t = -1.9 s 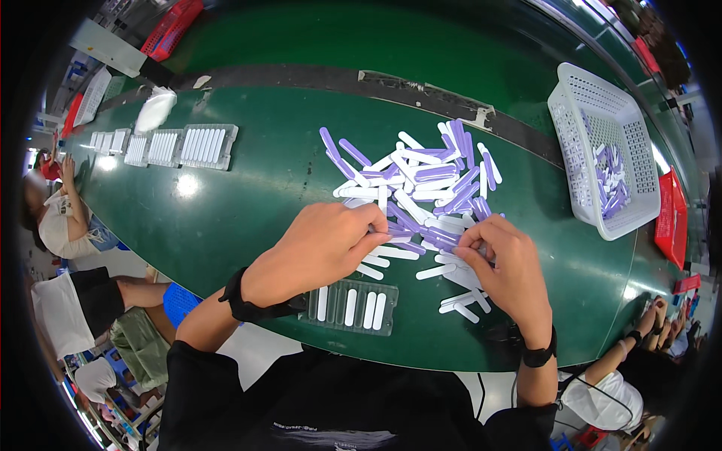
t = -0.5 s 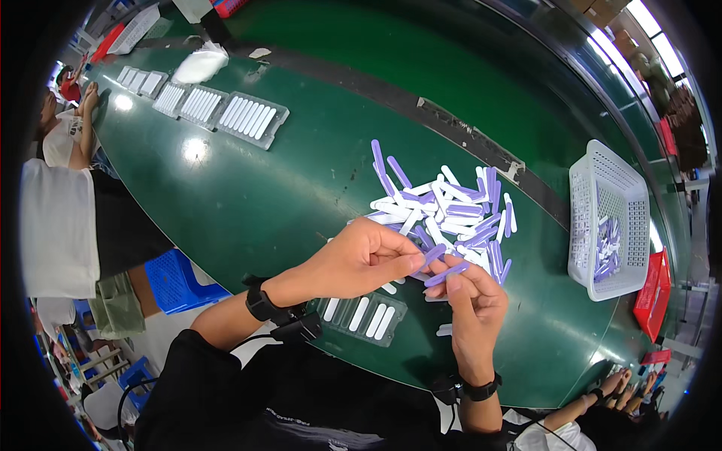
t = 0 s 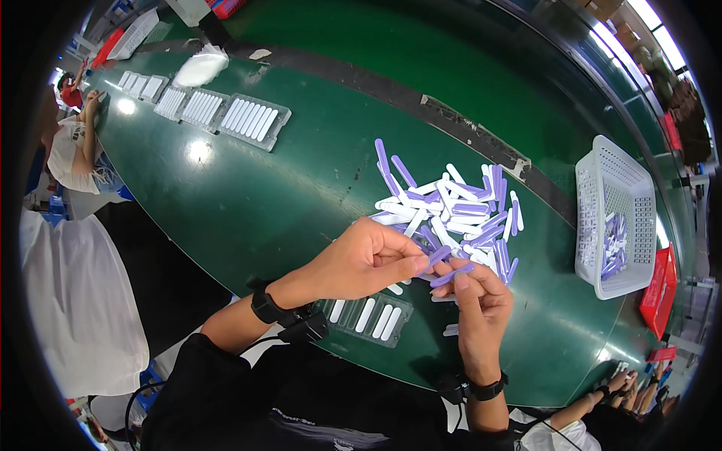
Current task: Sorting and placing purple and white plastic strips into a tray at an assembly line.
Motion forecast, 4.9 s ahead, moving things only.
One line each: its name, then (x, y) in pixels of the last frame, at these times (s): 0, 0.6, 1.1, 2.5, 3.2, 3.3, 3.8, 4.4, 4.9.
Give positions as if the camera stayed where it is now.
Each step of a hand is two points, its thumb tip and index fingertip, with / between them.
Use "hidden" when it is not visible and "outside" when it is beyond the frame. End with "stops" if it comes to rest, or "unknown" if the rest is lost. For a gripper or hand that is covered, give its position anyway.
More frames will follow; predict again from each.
purple and white plastic strip: (437, 257) (356, 269) (355, 300) (349, 308) stops
purple and white plastic strip: (452, 275) (427, 277) (378, 313) (375, 319) (375, 319) (375, 319) (375, 319) hidden hidden
purple and white plastic strip: hidden hidden hidden (381, 234) (330, 250) (348, 261) (324, 289) (337, 296) (337, 293)
purple and white plastic strip: hidden hidden hidden (421, 275) (416, 273) (411, 278) (397, 285) (365, 304) (360, 308)
left hand: (420, 267)/(424, 273) (338, 277)/(340, 267) (349, 334)/(352, 307) (368, 246)/(359, 250) (314, 257)/(326, 247) (329, 261)/(341, 252) (334, 290)/(332, 285) (333, 331)/(338, 297) (328, 327)/(333, 303)
right hand: (459, 278)/(450, 258) (443, 294)/(433, 276) (378, 345)/(379, 317) (421, 285)/(422, 270) (421, 282)/(413, 271) (416, 285)/(407, 276) (401, 289)/(394, 281) (380, 325)/(366, 310) (371, 340)/(366, 316)

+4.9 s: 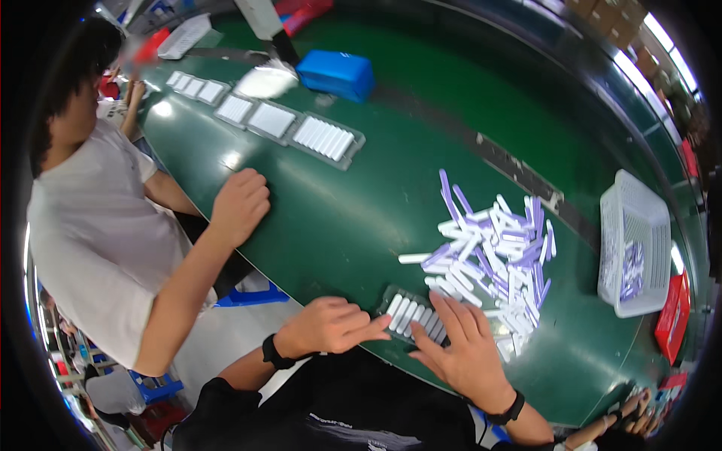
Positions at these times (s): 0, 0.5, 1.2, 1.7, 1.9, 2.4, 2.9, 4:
clear slotted plastic tray: (416, 319) (413, 189) (387, 181) (391, 176) stops
purple and white plastic strip: (406, 316) (400, 185) hidden hidden hidden (375, 167) stops
purple and white plastic strip: (394, 306) (390, 174) hidden hidden hidden (363, 159) stops
purple and white plastic strip: (414, 320) (409, 188) hidden hidden hidden hidden hidden (383, 166)
left hand: (380, 337)/(391, 314) (359, 283)/(352, 276) (366, 276)/(357, 275) (356, 206)/(351, 195) (312, 82)/(309, 71) unknown
right hand: (420, 350)/(420, 327) (415, 224)/(418, 196) (366, 253)/(357, 202) (394, 294)/(383, 207) (413, 282)/(414, 180) (529, 342)/(530, 337) (555, 364)/(549, 378) (464, 262)/(474, 246)

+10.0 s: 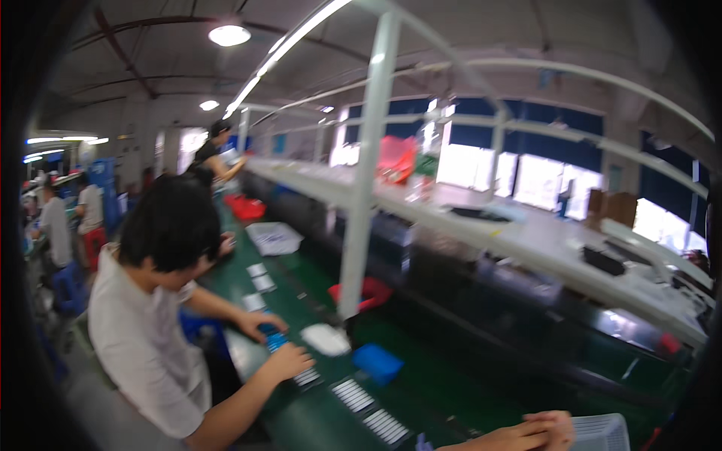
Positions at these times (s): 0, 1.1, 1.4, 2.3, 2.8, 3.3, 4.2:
left hand: outside/(551, 443) (553, 449)/(551, 435) (542, 449)/(543, 422) (545, 433)/(551, 391) (545, 430)/(552, 403) (533, 432)/(535, 416) (554, 434)/(550, 435)
right hand: (564, 416)/(540, 417) (548, 408)/(526, 406) (552, 408)/(523, 410) (562, 413)/(542, 375) (565, 412)/(549, 373) (561, 405)/(537, 373) (550, 423)/(525, 412)

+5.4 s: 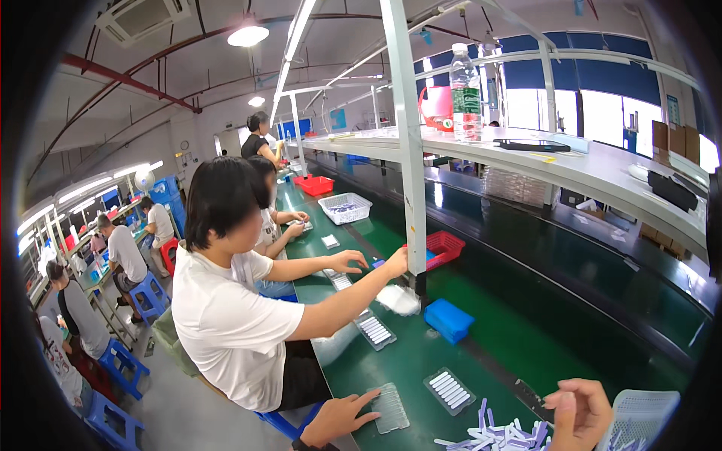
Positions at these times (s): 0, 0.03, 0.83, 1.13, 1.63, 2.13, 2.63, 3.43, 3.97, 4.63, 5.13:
clear slotted plastic tray: (389, 408) (390, 408) outside outside outside stops
purple and white plastic strip: hidden hidden hidden hidden hidden (477, 439) (477, 421) outside outside (455, 447) (455, 447)
purple and white plastic strip: hidden hidden hidden hidden hidden (496, 450) outside outside outside outside outside
left hand: (379, 414)/(377, 393) (380, 414)/(378, 392) outside/(457, 439) outside/(432, 431) outside/(436, 450) (472, 449)/(467, 443) (463, 428)/(458, 424) outside outside outside/(447, 446) outside/(468, 445)
right hand: (561, 395)/(563, 382) (553, 396)/(555, 383) (536, 404)/(542, 401) (572, 430)/(576, 428) outside outside outside outside outside outside outside

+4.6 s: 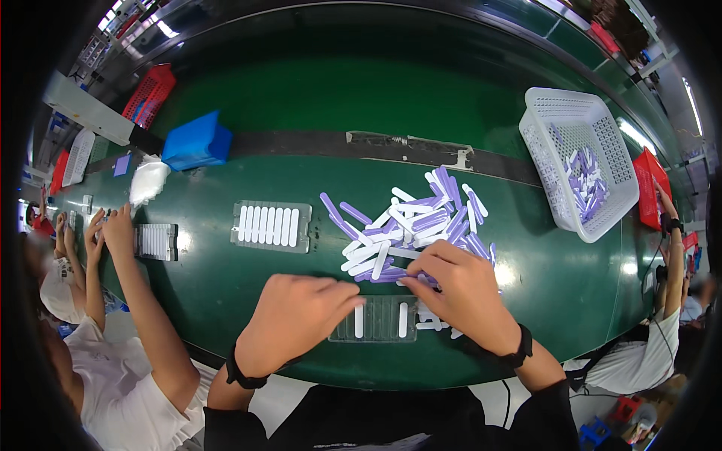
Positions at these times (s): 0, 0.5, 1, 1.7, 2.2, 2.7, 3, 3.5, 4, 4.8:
purple and white plastic strip: (387, 276) (384, 274) (364, 265) (381, 316) stops
purple and white plastic strip: (415, 277) (404, 282) (417, 306) (397, 313) (396, 318) (394, 319) (394, 319) (394, 319) (394, 319) hidden
purple and white plastic strip: hidden hidden (402, 260) (402, 260) (402, 260) (401, 260) (398, 261) (394, 262) (395, 268) (394, 302)
left hand: (360, 305)/(350, 298) (378, 284)/(372, 270) (348, 277)/(339, 272) (361, 341)/(371, 327) (374, 343)/(373, 315) (379, 334)/(374, 308) (369, 278)/(363, 275) (367, 275)/(361, 269) (371, 275)/(376, 275) (353, 265)/(363, 270)
right hand: (407, 284)/(417, 275) (412, 286)/(420, 279) (426, 301)/(430, 298) (412, 345)/(411, 328) (413, 347)/(403, 336) (414, 270)/(422, 270) (411, 274)/(418, 265) (411, 271)/(414, 267) (397, 277)/(396, 276) (399, 326)/(399, 314)

